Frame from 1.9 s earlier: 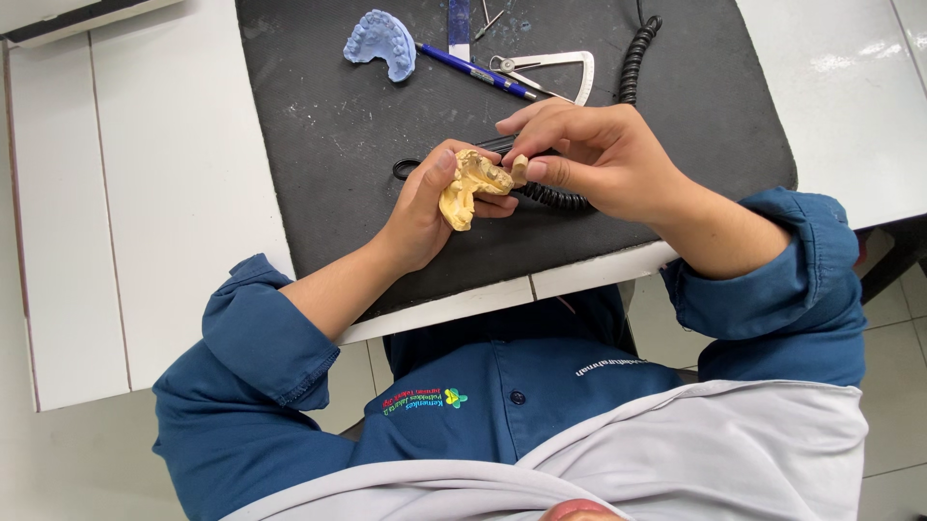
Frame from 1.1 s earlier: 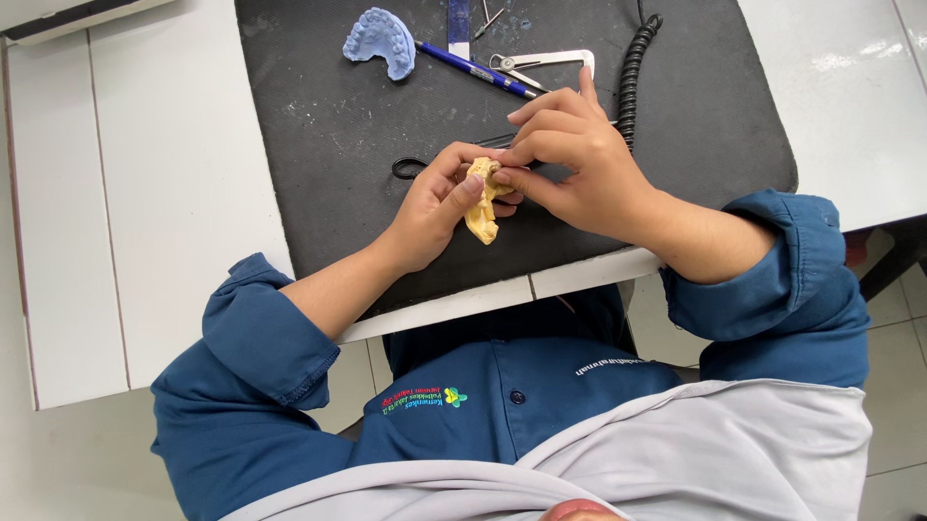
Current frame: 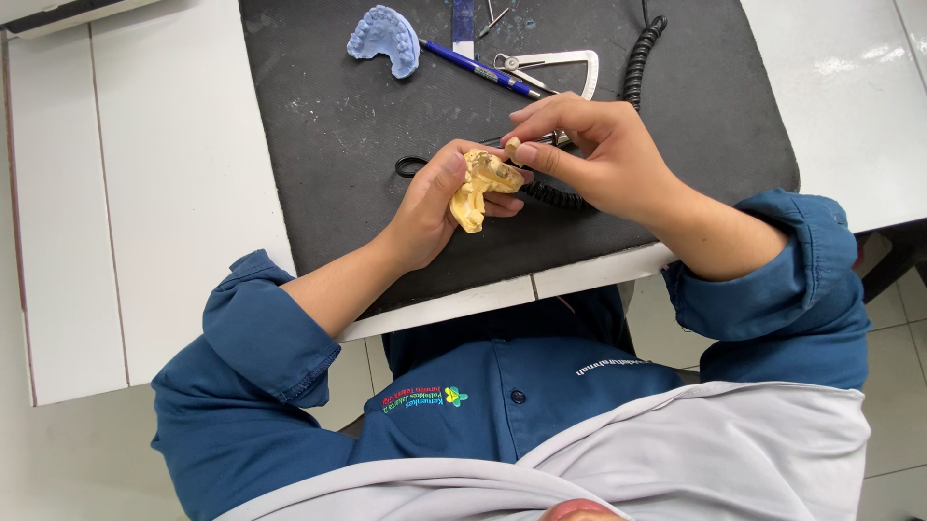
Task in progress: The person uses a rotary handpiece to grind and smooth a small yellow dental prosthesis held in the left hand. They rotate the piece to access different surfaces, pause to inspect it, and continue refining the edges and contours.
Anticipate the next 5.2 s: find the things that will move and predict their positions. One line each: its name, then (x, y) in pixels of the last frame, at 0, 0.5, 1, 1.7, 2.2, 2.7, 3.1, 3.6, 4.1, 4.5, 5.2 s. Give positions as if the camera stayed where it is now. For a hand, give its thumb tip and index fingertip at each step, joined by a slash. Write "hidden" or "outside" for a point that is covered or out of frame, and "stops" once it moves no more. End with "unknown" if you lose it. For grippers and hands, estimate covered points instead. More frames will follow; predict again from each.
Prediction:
small yellowish dental prosthesis: (513, 148) (499, 159) (498, 156) (501, 155) (504, 161) (532, 156) (534, 167) (503, 155) stops
left hand: (456, 155)/(501, 158) (467, 164)/(504, 157) (473, 161)/(505, 154) (474, 158)/(504, 158) (480, 163)/(505, 159) (475, 163)/(503, 160) (471, 160)/(503, 159) (465, 157)/(500, 157) (473, 163)/(505, 159) (481, 169)/(508, 149) (473, 159)/(507, 160)
right hand: (525, 157)/(513, 144) (506, 174)/(508, 156) (511, 178)/(510, 162) (511, 172)/(520, 160) (512, 178)/(519, 166) (547, 168)/(530, 146) (550, 180)/(530, 161) (515, 174)/(510, 149) (511, 175)/(510, 159) (508, 171)/(517, 163) (517, 176)/(512, 161)

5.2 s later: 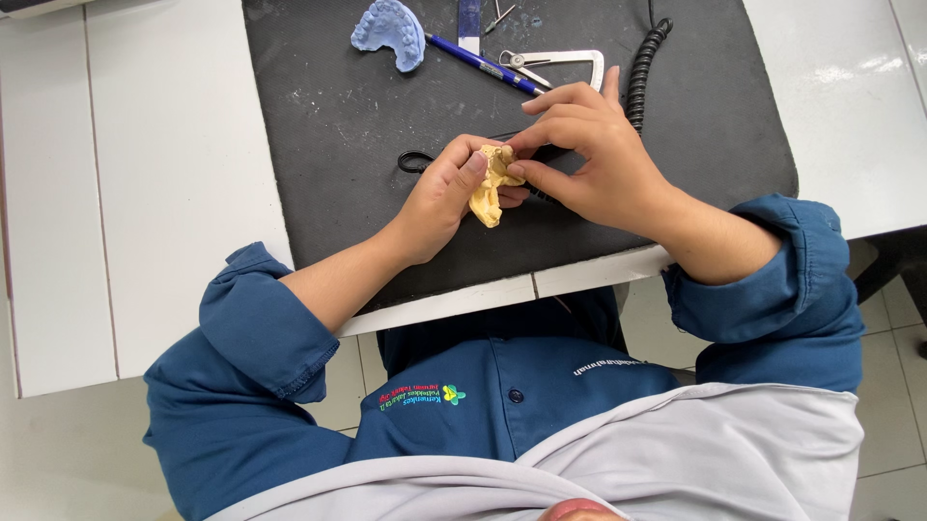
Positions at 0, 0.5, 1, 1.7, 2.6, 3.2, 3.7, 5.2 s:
small yellowish dental prosthesis: (505, 155) (504, 158) (534, 120) (506, 161) stops
left hand: (477, 155)/(510, 156) (485, 161)/(512, 155) (479, 157)/(510, 157) (490, 169)/(511, 160) (491, 169)/(509, 164) (486, 166)/(509, 160) (495, 173)/(513, 160) (487, 166)/(511, 163)
right hand: (520, 173)/(516, 157) (513, 169)/(522, 163) (536, 128)/(541, 127) (515, 171)/(522, 165) (515, 171)/(520, 164) (519, 171)/(521, 158) (515, 177)/(524, 166) (515, 180)/(522, 164)

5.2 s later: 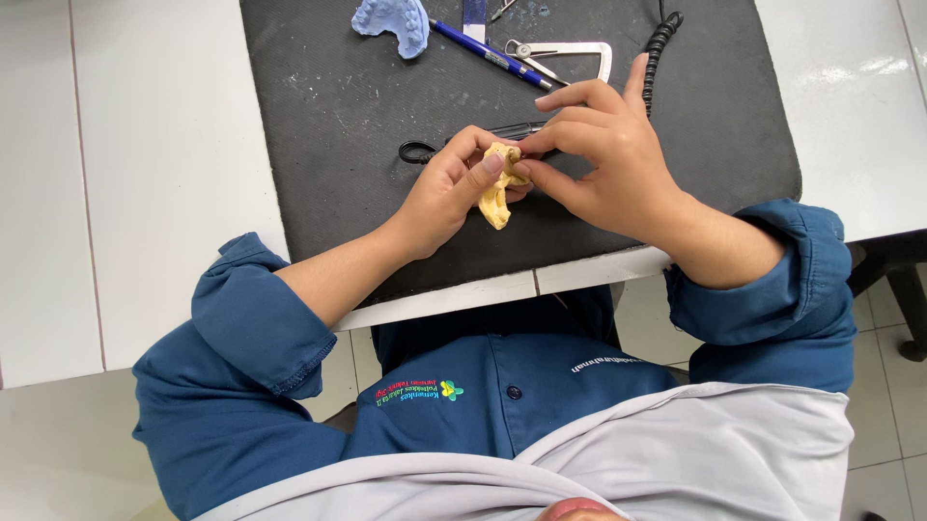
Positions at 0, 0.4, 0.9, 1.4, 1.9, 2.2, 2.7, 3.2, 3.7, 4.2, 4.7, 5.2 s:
yellow dental cast: (498, 184) (503, 187) (515, 212) (370, 57) (379, 88) stops
small yellowish dental prosthesis: (514, 153) (531, 131) (584, 172) (586, 194) (564, 243) (517, 225) (443, 166) (461, 209) (469, 219) (472, 215) (479, 205) (478, 187)
black rotary handpiece with coiled cord: (516, 130) (516, 130) (516, 130) (516, 130) (516, 130) (516, 130) (525, 147) (518, 142) (716, 132) (723, 234) (637, 293) (647, 253)
left hand: (494, 156)/(516, 154) (502, 167)/(518, 150) (526, 241)/(529, 181) (393, 63)/(345, 35) (480, 186)/(463, 112) (514, 257)/(519, 206) (441, 177)/(443, 151) (463, 217)/(468, 189) (470, 236)/(476, 200) (473, 233)/(479, 193) (479, 225)/(488, 182) (472, 207)/(484, 176)
right hand: (522, 171)/(529, 155) (535, 146)/(541, 135) (594, 181)/(584, 166) (588, 198)/(589, 184) (575, 240)/(563, 242) (538, 221)/(515, 220) (550, 161)/(520, 128) (542, 142)/(505, 118) (646, 115)/(747, 107) (720, 317)/(738, 186) (560, 279)/(594, 251) (565, 243)/(567, 203)

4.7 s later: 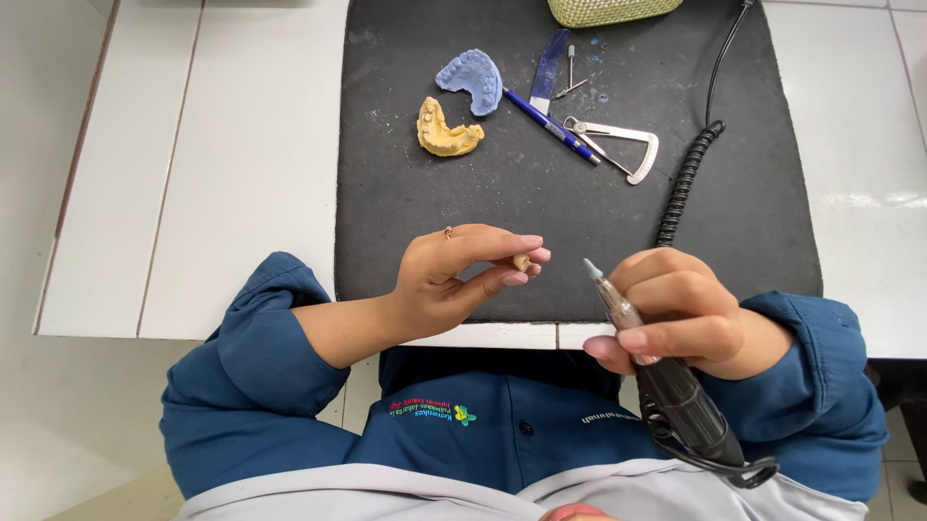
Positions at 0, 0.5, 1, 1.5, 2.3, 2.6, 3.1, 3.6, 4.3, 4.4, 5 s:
small yellowish dental prosthesis: (521, 262) (521, 241) (526, 252) stops
black rotary handpiece with coiled cord: (669, 384) (684, 347) (678, 344) (671, 344) (671, 343) (670, 343) (667, 344) (664, 348) stops
left hand: (518, 280)/(535, 244) (512, 259)/(529, 232) (515, 267)/(528, 246) stops
right hand: (589, 345)/(633, 335) (601, 314)/(612, 281) (592, 300)/(600, 276) (584, 294)/(593, 273) (584, 292)/(593, 271) (583, 295)/(593, 274) (582, 294)/(591, 273) (582, 294)/(590, 272) (579, 297)/(586, 276) stops

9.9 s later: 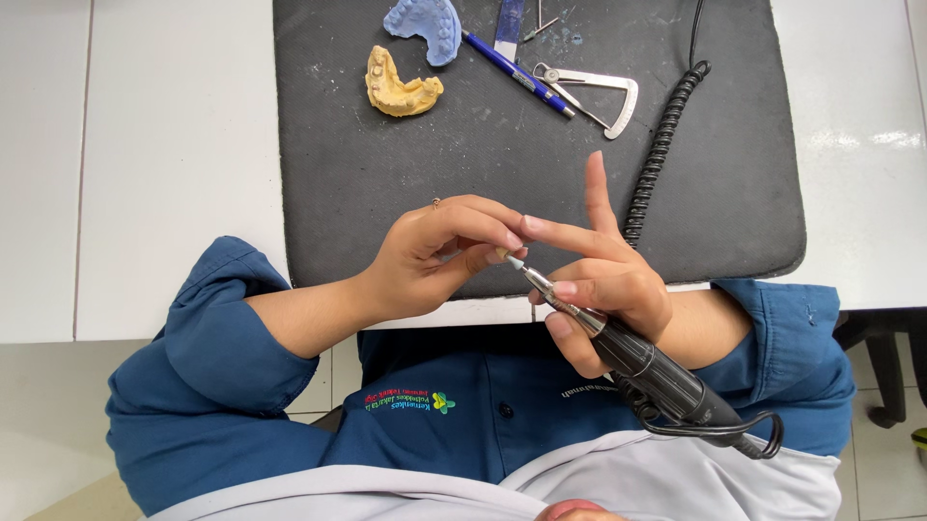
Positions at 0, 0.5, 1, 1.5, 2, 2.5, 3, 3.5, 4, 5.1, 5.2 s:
black rotary handpiece with coiled cord: (640, 362) (637, 360) (635, 357) (634, 357) (637, 357) (634, 354) (644, 350) (649, 349) stops
right hand: (561, 300)/(567, 285) (558, 298)/(565, 284) (560, 295)/(567, 281) (559, 294)/(564, 282) (562, 296)/(568, 281) (556, 292)/(564, 277) (557, 291)/(566, 272) (565, 291)/(571, 270) stops

